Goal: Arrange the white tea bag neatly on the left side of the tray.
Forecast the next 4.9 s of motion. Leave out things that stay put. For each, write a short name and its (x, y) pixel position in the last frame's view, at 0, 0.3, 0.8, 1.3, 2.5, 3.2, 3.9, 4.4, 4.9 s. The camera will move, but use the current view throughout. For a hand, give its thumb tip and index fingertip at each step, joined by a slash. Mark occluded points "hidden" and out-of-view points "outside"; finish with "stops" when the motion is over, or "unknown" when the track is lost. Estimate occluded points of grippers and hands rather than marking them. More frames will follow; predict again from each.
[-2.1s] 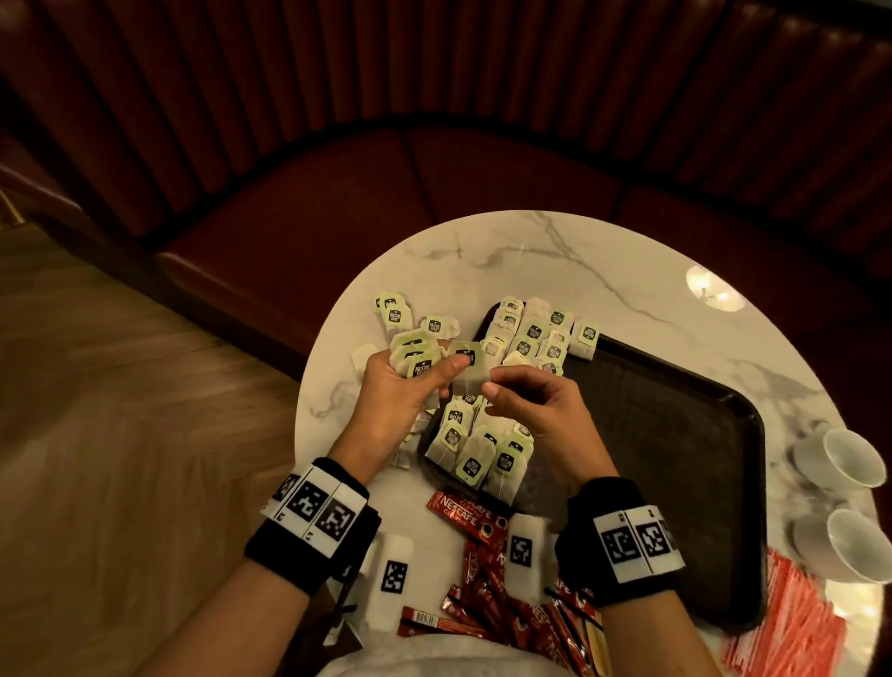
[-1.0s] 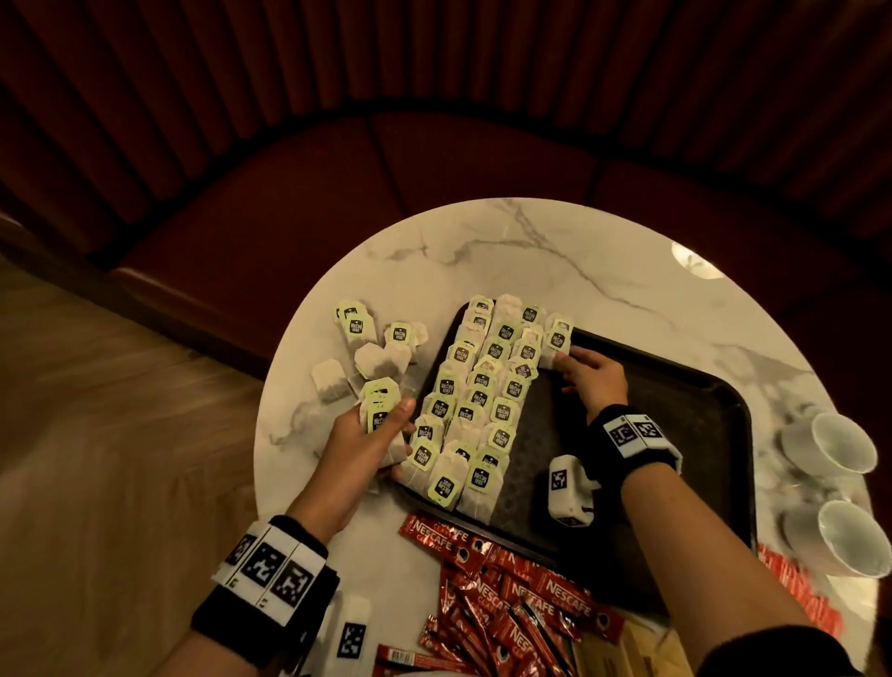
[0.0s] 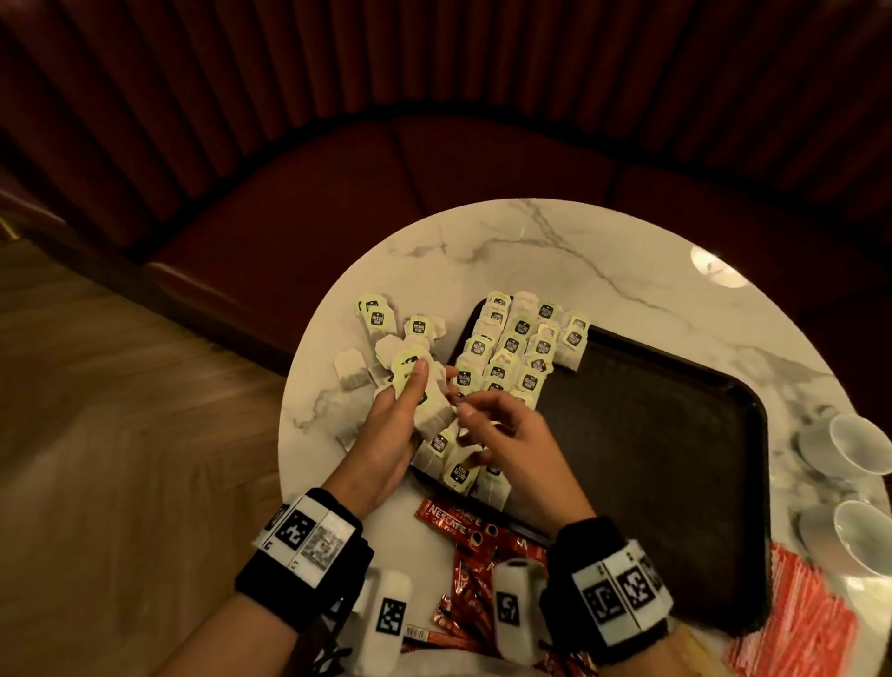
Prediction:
white tea bag with green tag: (431, 403) (435, 404) (462, 379) (558, 353) (566, 366) (566, 366) hidden hidden hidden
white tea bag with green tag: hidden hidden (419, 422) (413, 429) (436, 424) (466, 395) (567, 374) stops
bunch of white tea bags: (411, 374) (409, 367) (399, 370) (394, 375) (420, 370) (407, 376) (393, 374) (404, 388) (424, 392)
left hand: (420, 361)/(456, 369) (446, 378)/(456, 363) (434, 378)/(443, 361) (417, 407)/(427, 380) (437, 380)/(450, 364) (453, 388)/(448, 377) (416, 372)/(422, 372) (418, 377)/(430, 380) (422, 377)/(448, 378)
right hand: (462, 407)/(458, 403) (460, 411)/(455, 411) (486, 400)/(487, 393) (566, 379)/(566, 366) (453, 424)/(445, 417) (482, 414)/(482, 411) (572, 386)/(572, 387) (575, 378)/(576, 378) (530, 378)/(523, 374)

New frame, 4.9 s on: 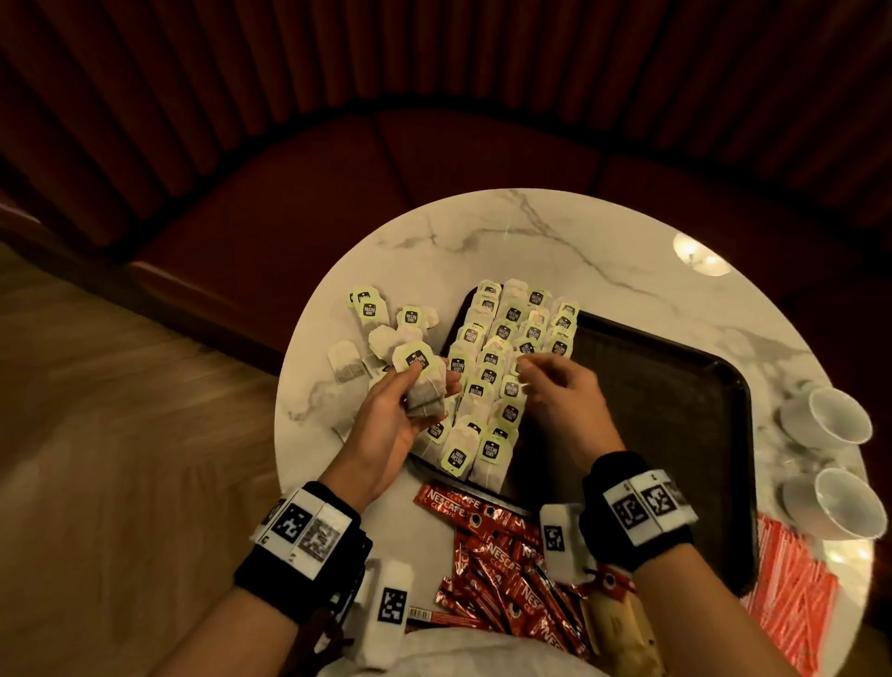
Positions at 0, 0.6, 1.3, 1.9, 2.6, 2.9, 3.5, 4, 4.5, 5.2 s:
white tea bag with green tag: hidden (442, 368) (466, 353) (474, 361) (557, 370) (551, 373) (553, 371) (553, 371) hidden hidden
white tea bag with green tag: hidden hidden (423, 371) (423, 369) (414, 377) (413, 383) (445, 378) (468, 376) (560, 383) (550, 388)
left hand: (418, 362)/(444, 363) (440, 368)/(456, 345) (461, 377)/(461, 357) (474, 378)/(460, 352) (438, 368)/(441, 364) (433, 372)/(439, 374) (441, 369)/(459, 358) (461, 372)/(479, 368) (407, 385)/(415, 374) (374, 421)/(345, 400)
right hand: (524, 361)/(517, 357) (464, 385)/(456, 372) (478, 379)/(480, 364) (496, 380)/(491, 368) (565, 387)/(563, 384) (562, 384)/(557, 384) (539, 386)/(529, 383) (473, 404)/(468, 390) (569, 401)/(566, 395) (496, 377)/(495, 375)

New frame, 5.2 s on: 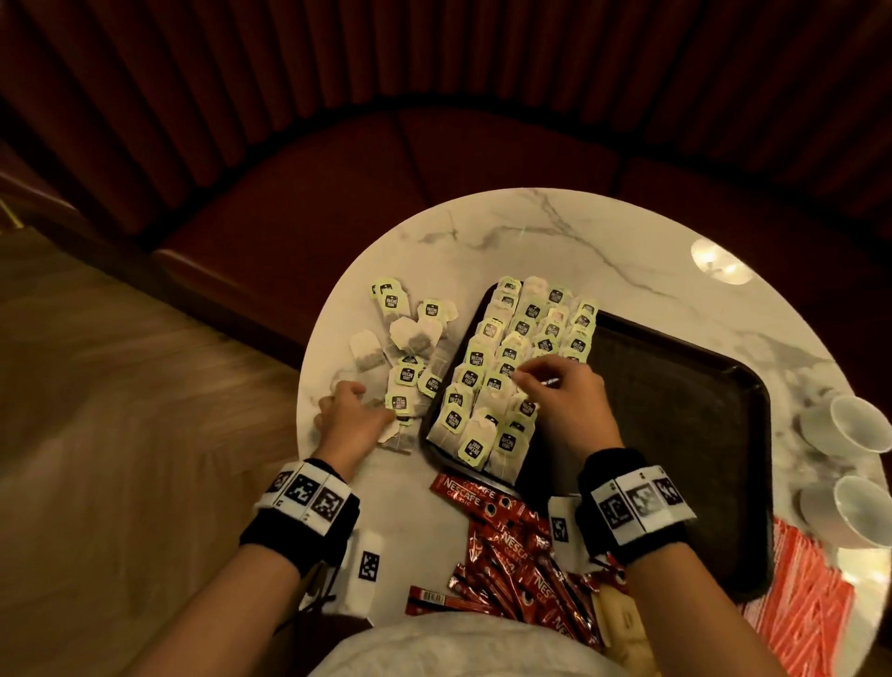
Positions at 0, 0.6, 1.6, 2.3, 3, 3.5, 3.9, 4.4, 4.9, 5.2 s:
white tea bag with green tag: hidden hidden hidden hidden hidden hidden (377, 403) (453, 375) (467, 360) (474, 346)
bunch of white tea bags: (401, 401) (394, 397) (390, 387) (413, 380) (375, 398) (378, 406) (372, 381) (408, 394) (438, 370) (419, 358)
left hand: (393, 409)/(365, 388) (381, 441)/(358, 394) (340, 393)/(353, 381) (397, 378)/(401, 355) (346, 424)/(336, 425) (356, 390)/(355, 388) (361, 364)/(377, 360) (415, 351)/(444, 350) (462, 367)/(465, 355) (463, 359)/(460, 347)
right hand: (515, 370)/(514, 368) (412, 401)/(401, 383) (402, 375)/(409, 386) (412, 388)/(412, 384) (375, 405)/(383, 406) (386, 424)/(381, 411) (367, 414)/(368, 415) (445, 371)/(441, 356) (479, 361)/(473, 352) (478, 373)/(483, 363)

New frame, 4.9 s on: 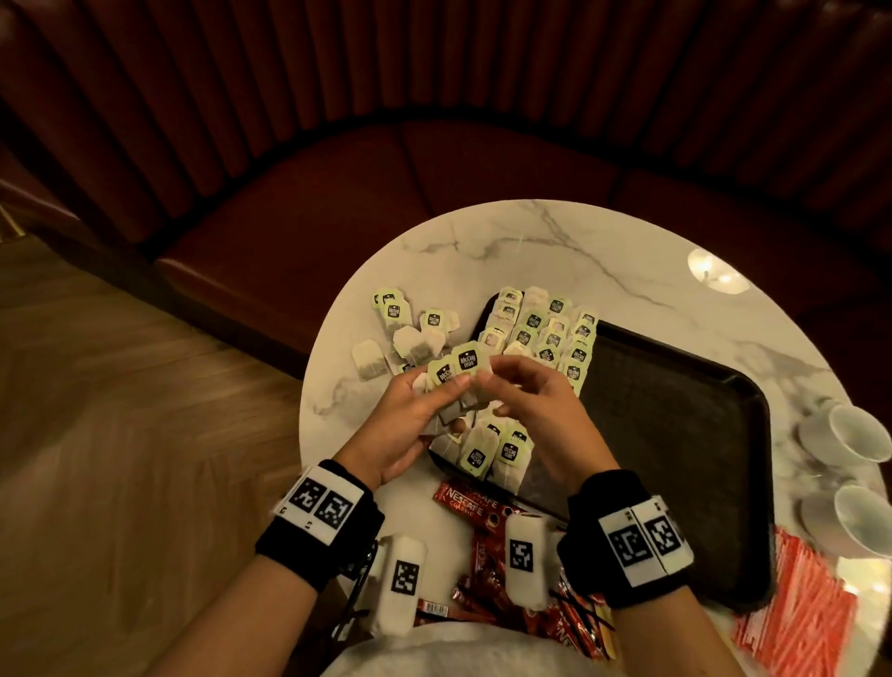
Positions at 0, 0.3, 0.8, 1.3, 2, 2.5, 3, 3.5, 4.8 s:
white tea bag with green tag: (471, 370) (478, 356) (481, 360) (579, 392) (557, 416) hidden hidden hidden hidden
white tea bag with green tag: hidden hidden hidden hidden hidden (464, 399) (498, 379) (558, 383) (561, 411)
bunch of white tea bags: (442, 380) (423, 369) (420, 364) (415, 379) (427, 395) (452, 386) (443, 377) (447, 376) hidden
left hand: (466, 377)/(469, 366) (468, 369)/(464, 358) (462, 358)/(459, 350) (451, 372)/(455, 362) (459, 382)/(465, 381) (478, 361)/(505, 378) (483, 379)/(478, 371) (481, 373)/(482, 369) (463, 352)/(499, 375)
right hand: (483, 371)/(477, 362) (482, 383)/(487, 373) (494, 389)/(490, 379) (586, 411)/(584, 403) (560, 430)/(572, 422) (484, 413)/(480, 407) (516, 403)/(521, 401) (570, 412)/(566, 398) (474, 423)/(465, 425)

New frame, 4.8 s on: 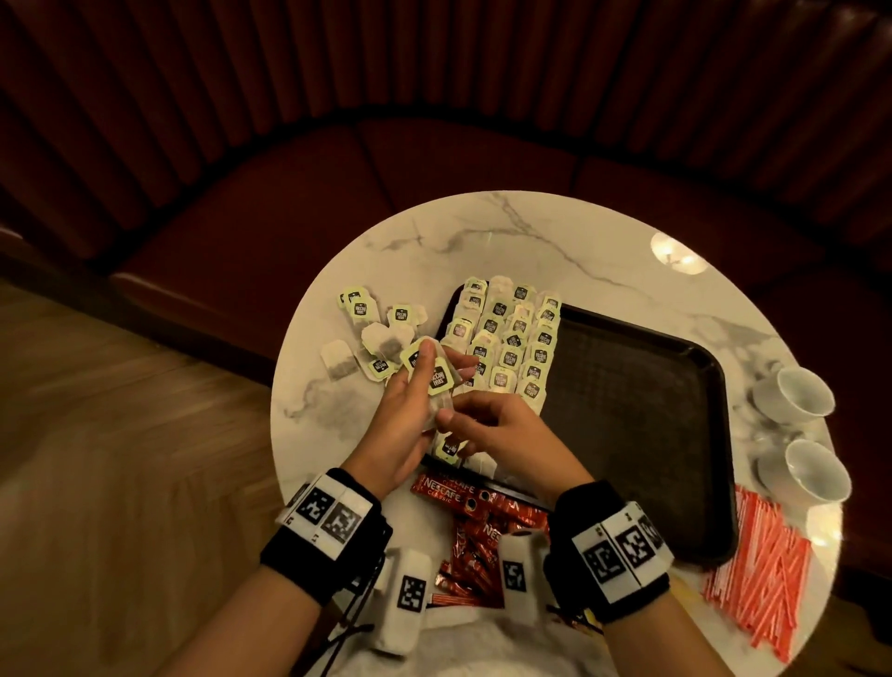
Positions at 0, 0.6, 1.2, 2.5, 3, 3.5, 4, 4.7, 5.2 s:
white tea bag with green tag: (440, 388) (471, 371) (535, 429) (518, 446) (522, 440) (516, 455) hidden hidden hidden
white tea bag with green tag: (417, 359) (411, 364) (411, 373) (420, 387) (425, 389) (476, 393) (530, 441) (513, 459) (513, 459)
left hand: (426, 341)/(464, 361) (461, 357)/(453, 356) (440, 367)/(445, 370) (437, 372)/(450, 379) (435, 372)/(449, 378) (473, 392)/(475, 398) (435, 396)/(434, 382) (403, 404)/(406, 393) (346, 363)/(316, 358)
right hand: (442, 409)/(435, 413) (481, 392)/(475, 379) (541, 445)/(539, 447) (516, 459)/(528, 450) (517, 452)/(530, 445) (485, 410)/(482, 409) (534, 453)/(536, 453) (483, 387)/(492, 380) (383, 332)/(405, 296)

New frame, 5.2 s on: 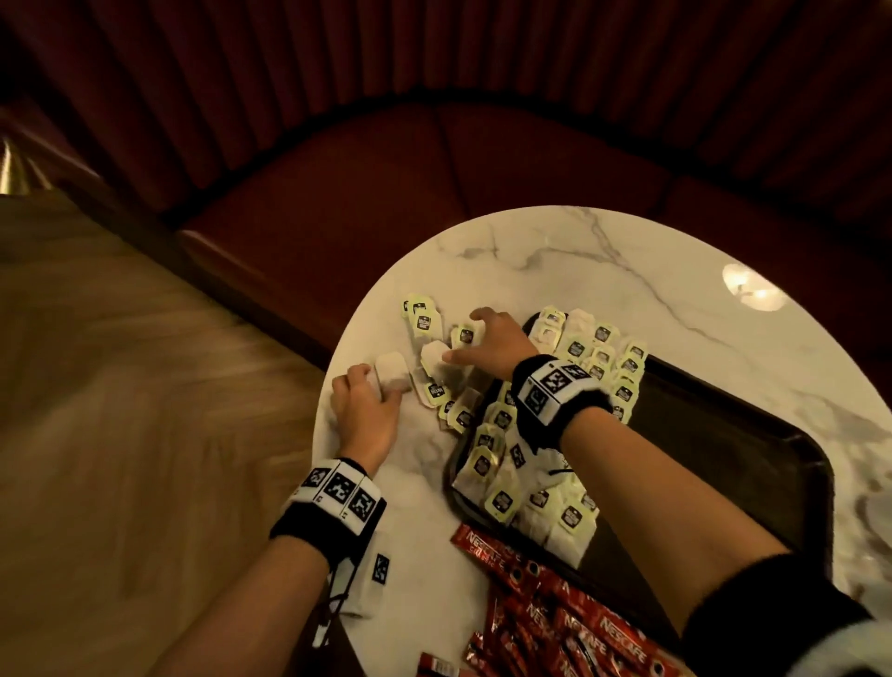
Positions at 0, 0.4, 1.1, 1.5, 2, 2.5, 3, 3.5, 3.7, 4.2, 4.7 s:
bunch of white tea bags: (442, 362) (430, 372) (445, 369) (487, 444) (509, 457) (534, 462) (529, 459) (532, 457) (533, 458) (538, 457) (530, 450)
white tea bag with green tag: (467, 335) (450, 346) (482, 354) (524, 412) (548, 438) (610, 440) (621, 461) (597, 450) (598, 443) (613, 446) (622, 434)
left hand: (401, 382)/(369, 368) (406, 380)/(383, 366) (408, 409)/(423, 394) (493, 396)/(529, 399) (530, 415)/(543, 412) (552, 423)/(559, 421) (544, 417)/(550, 412) (573, 448)/(561, 419) (577, 454)/(559, 416) (586, 461)/(576, 418) (569, 439)/(557, 416)
right hand: (445, 354)/(473, 315) (430, 391)/(454, 340) (446, 377)/(455, 361) (481, 433)/(503, 384) (555, 429)/(551, 402) (628, 427)/(638, 410) (640, 443)/(639, 409) (572, 476)/(586, 429) (587, 470)/(602, 425) (602, 472)/(597, 444) (630, 463)/(622, 444)

